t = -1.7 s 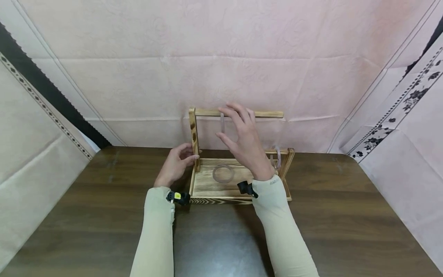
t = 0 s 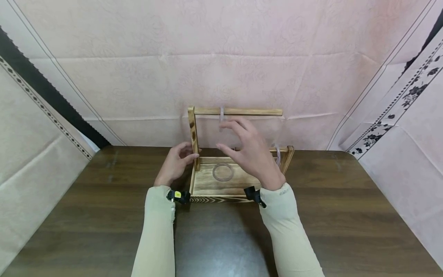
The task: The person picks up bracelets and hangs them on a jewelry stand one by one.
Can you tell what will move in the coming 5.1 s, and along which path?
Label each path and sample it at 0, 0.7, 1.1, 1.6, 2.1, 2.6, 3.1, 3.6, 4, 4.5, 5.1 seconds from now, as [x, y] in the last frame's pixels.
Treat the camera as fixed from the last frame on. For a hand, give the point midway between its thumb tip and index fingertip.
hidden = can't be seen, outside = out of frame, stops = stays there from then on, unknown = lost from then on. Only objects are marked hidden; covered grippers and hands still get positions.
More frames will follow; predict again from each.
right hand: [215, 136] [212, 147] [211, 151] [209, 152] [205, 156] [202, 159] [202, 162] [203, 163] [206, 164] [210, 165] [213, 168]

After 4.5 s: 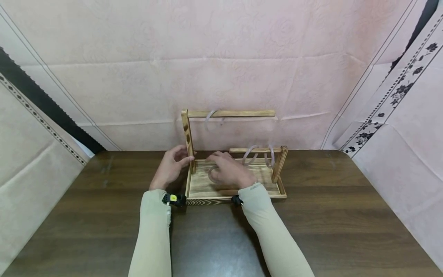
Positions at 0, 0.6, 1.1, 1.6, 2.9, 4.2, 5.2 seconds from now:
pale translucent bangle: [217, 175] [217, 175] [217, 175] [217, 175] [218, 175] [213, 173] [208, 162]
right hand: [205, 167] [208, 170] [211, 170] [211, 169] [209, 180] [203, 173] [199, 161]

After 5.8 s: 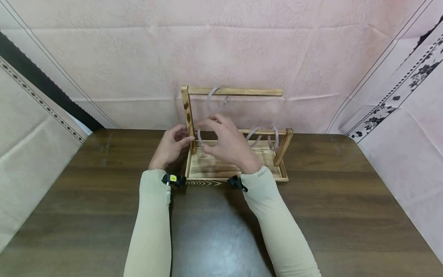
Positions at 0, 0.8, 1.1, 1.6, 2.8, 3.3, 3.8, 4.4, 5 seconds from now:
pale translucent bangle: [208, 137] [214, 130] [218, 128] [224, 124] [239, 116] [241, 116] [243, 116] [246, 116] [250, 115]
right hand: [198, 136] [203, 129] [207, 126] [212, 121] [228, 115] [229, 114] [231, 114] [237, 112] [240, 112]

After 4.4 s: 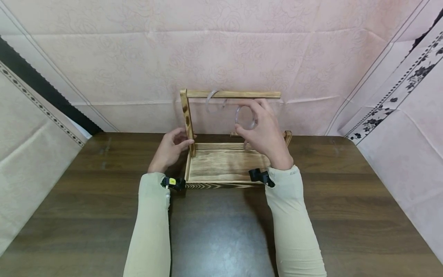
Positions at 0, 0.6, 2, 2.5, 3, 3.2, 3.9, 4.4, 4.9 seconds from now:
pale translucent bangle: [245, 119] [249, 117] [261, 117] [268, 116] [272, 115] [274, 115] [275, 113] [278, 112] [282, 109]
right hand: [236, 115] [239, 114] [252, 113] [258, 113] [263, 112] [265, 112] [267, 109] [270, 109] [273, 106]

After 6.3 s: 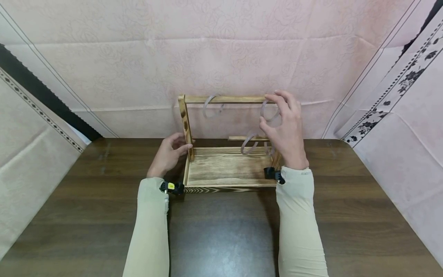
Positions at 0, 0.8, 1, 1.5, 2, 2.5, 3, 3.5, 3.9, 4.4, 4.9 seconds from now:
pale translucent bangle: [271, 110] [266, 108] [266, 108] [264, 107] [263, 107] [261, 107] [256, 107] [250, 108] [244, 108] [239, 109] [236, 110]
right hand: [261, 107] [257, 106] [256, 106] [255, 105] [254, 104] [252, 105] [247, 105] [241, 106] [236, 107] [231, 107] [229, 109]

